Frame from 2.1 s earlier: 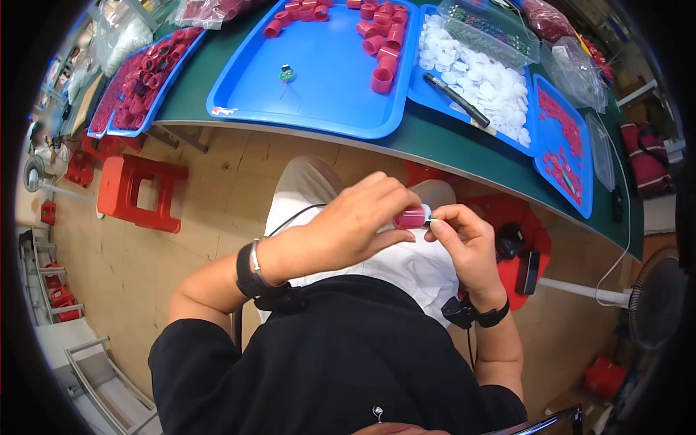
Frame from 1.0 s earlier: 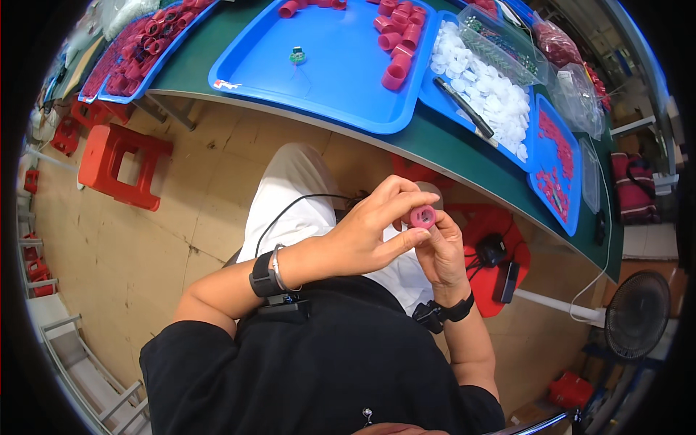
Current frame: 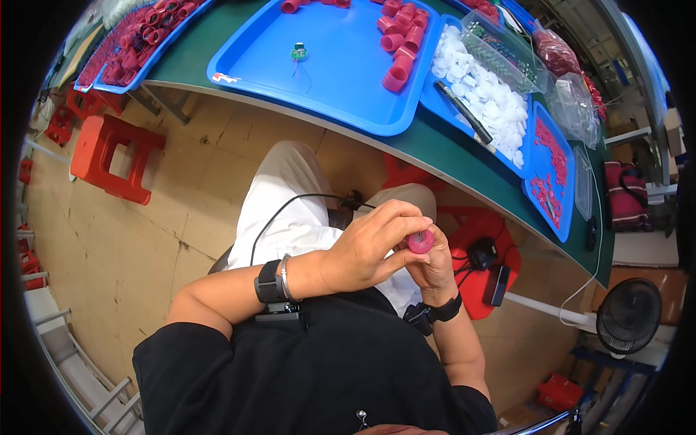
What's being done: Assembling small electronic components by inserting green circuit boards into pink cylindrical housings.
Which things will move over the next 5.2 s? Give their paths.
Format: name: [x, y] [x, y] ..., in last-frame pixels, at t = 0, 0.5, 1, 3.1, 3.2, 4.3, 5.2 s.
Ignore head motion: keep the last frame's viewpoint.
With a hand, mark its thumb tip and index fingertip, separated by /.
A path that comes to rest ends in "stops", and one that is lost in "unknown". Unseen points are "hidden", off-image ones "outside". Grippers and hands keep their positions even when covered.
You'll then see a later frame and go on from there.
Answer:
pink cylindrical housing: [420, 241] [412, 235] [414, 244] [391, 227] [391, 227] [396, 233] [392, 238]
left hand: [420, 256]/[430, 221] [411, 254]/[421, 220] [410, 251]/[423, 228] [390, 242]/[404, 216] [391, 242]/[405, 216] [399, 248]/[407, 223] [396, 251]/[407, 229]
right hand: [425, 239]/[416, 232] [424, 235]/[409, 231] [429, 234]/[414, 250] [538, 181]/[539, 178] [540, 181]/[540, 177] [420, 241]/[415, 235] [408, 235]/[403, 229]

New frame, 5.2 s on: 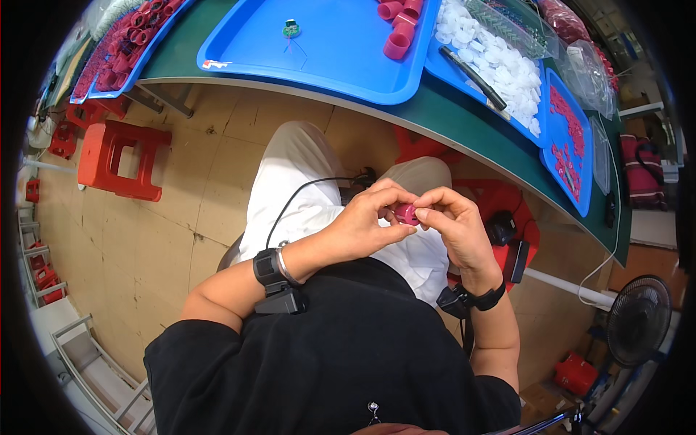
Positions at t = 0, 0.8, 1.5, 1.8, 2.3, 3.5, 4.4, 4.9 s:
left hand: [410, 229]/[421, 204] [412, 229]/[423, 204] [410, 226]/[418, 200] [410, 226]/[419, 200] [411, 228]/[420, 202] [403, 217]/[407, 193] [403, 225]/[409, 202] [404, 225]/[409, 191]
right hand: [422, 211]/[417, 205] [423, 212]/[420, 208] [421, 206]/[422, 199] [415, 212]/[416, 203] [421, 213]/[420, 208] [415, 195]/[392, 198] [410, 209]/[413, 206] [415, 203]/[404, 204]

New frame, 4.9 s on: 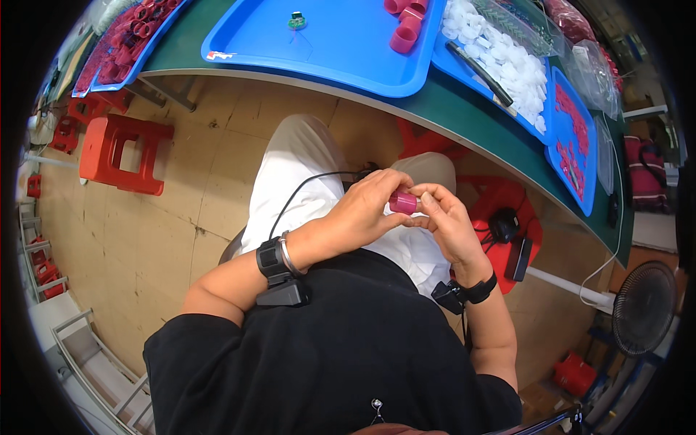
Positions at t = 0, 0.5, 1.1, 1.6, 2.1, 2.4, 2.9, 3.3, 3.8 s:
green circuit board with wires: [297, 21] [297, 21] [297, 21] [297, 21] [297, 21] [297, 21] [350, 20] [398, 91] [447, 191]
left hand: [409, 220]/[415, 185] [407, 214]/[417, 192] [397, 190]/[403, 179] [89, 50]/[85, 52] [90, 48]/[105, 48] outside [358, 26]/[354, 19] [442, 164]/[431, 150] [414, 51]/[403, 31]
right hand: [420, 198]/[408, 198] [427, 205]/[411, 189] [417, 197]/[411, 175] [442, 191]/[437, 185] [447, 187]/[442, 181] [444, 174]/[438, 164] [439, 161]/[432, 149] [450, 154]/[435, 138] [459, 184]/[446, 176]

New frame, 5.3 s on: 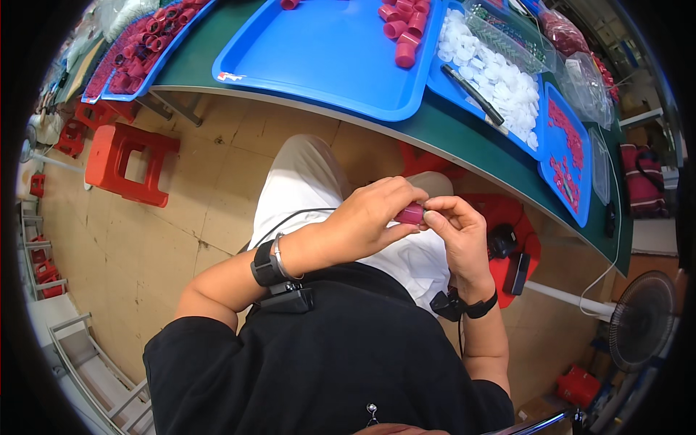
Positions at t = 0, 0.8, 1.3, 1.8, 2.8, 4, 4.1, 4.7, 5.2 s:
pink cylindrical housing: [410, 214] [415, 221] [423, 241] [419, 240] [421, 238] [417, 240] [415, 240] [390, 214] [400, 231]
left hand: [419, 232]/[424, 204] [414, 238]/[435, 204] [417, 257]/[446, 227] [412, 257]/[431, 227] [411, 242]/[436, 229] [407, 247]/[426, 227] [410, 246]/[426, 229] [394, 231]/[401, 205] [402, 243]/[412, 221]
right hand: [431, 214]/[428, 205] [430, 219]/[425, 208] [431, 228]/[424, 215] [432, 234]/[427, 220] [435, 228]/[414, 207] [432, 228]/[418, 204] [432, 231]/[419, 202] [547, 169]/[549, 160] [548, 154]/[549, 148]

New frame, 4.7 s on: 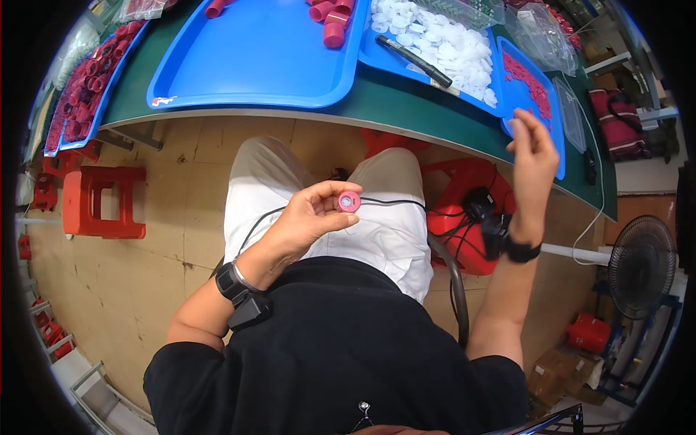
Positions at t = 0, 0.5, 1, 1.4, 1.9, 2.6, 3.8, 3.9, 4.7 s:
pink cylindrical housing: [348, 201] [362, 217] [362, 210] [367, 215] [358, 214] [359, 216] [363, 234] [363, 234] [360, 225]
left hand: [355, 219]/[358, 190] [365, 230]/[373, 204] [364, 222]/[371, 197] [359, 218]/[374, 199] [356, 213]/[373, 201] [355, 218]/[370, 202] [358, 234]/[375, 224] [359, 234]/[374, 224] [351, 222]/[367, 214]
right hand: [511, 125]/[511, 115] [511, 109]/[512, 103] [514, 110]/[514, 106] [400, 201]/[399, 196] [373, 213]/[367, 202] [373, 213]/[368, 205] [372, 228]/[376, 224] [371, 229]/[376, 225] [366, 215]/[364, 206]

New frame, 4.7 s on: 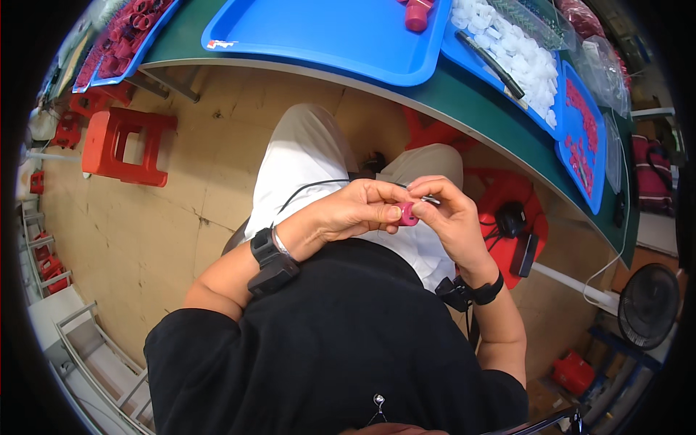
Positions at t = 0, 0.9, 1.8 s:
pink cylindrical housing: [407, 214] [398, 200] hidden
left hand: [400, 209]/[415, 205] [404, 218]/[413, 196] outside
right hand: [415, 206]/[414, 196] [414, 203]/[416, 205] [459, 175]/[463, 180]

